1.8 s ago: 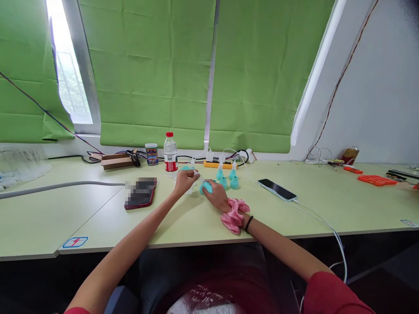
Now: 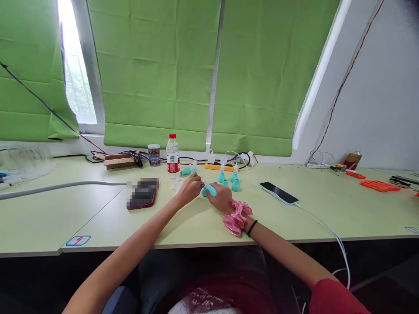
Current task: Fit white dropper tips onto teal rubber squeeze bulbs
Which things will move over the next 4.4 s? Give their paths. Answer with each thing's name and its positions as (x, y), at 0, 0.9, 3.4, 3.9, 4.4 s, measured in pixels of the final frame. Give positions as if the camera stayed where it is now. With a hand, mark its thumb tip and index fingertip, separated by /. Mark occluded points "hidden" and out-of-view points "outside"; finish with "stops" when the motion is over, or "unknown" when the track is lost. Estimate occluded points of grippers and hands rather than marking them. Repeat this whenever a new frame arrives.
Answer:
teal rubber squeeze bulb: (211, 189) (213, 189) (238, 186) stops
left hand: (204, 184)/(204, 189) (190, 178)/(192, 182) (221, 191)/(218, 182) (222, 182)/(217, 178) (214, 173)/(215, 174)
right hand: (208, 191)/(208, 187) (206, 191)/(207, 186) (237, 183)/(237, 180) stops

